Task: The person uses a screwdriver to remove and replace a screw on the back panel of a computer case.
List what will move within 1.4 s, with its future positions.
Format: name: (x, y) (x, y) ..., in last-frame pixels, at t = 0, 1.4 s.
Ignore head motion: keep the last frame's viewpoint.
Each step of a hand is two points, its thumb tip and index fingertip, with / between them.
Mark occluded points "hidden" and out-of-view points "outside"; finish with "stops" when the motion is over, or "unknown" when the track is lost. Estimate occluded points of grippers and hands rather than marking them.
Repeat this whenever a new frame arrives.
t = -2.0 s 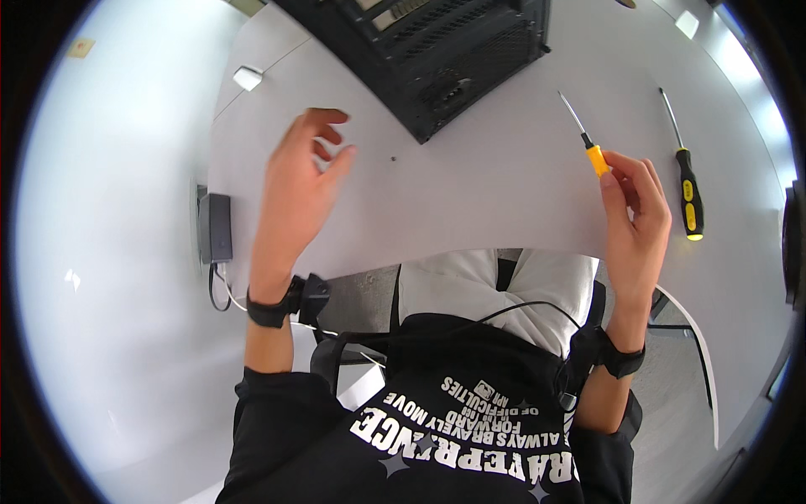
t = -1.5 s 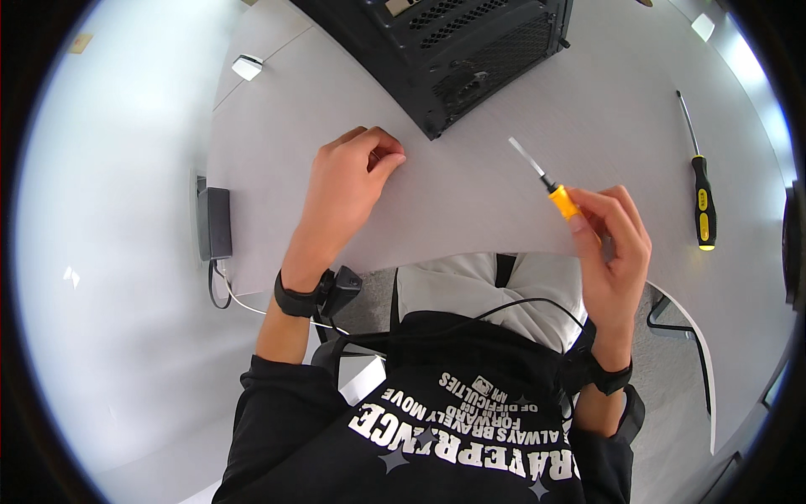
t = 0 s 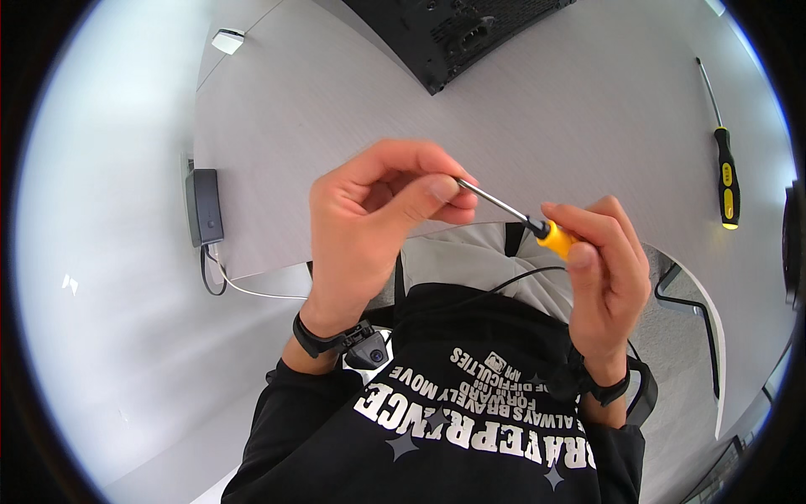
small yellow-handled screwdriver: (547, 233) (552, 215)
small dark screw: (456, 179) (463, 164)
left hand: (439, 172)/(450, 164) (474, 149)/(479, 141)
right hand: (554, 248)/(554, 213) (548, 232)/(554, 203)

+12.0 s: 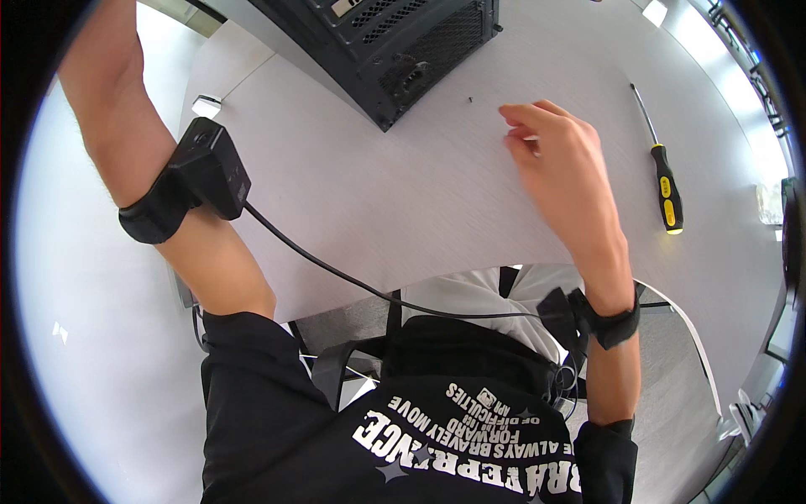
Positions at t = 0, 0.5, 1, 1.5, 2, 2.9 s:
right hand: (515, 139)/(505, 118) (481, 117)/(476, 108) (555, 11)/(559, 14) (551, 6)/(552, 13) (598, 42)/(596, 44) (468, 135)/(471, 133)

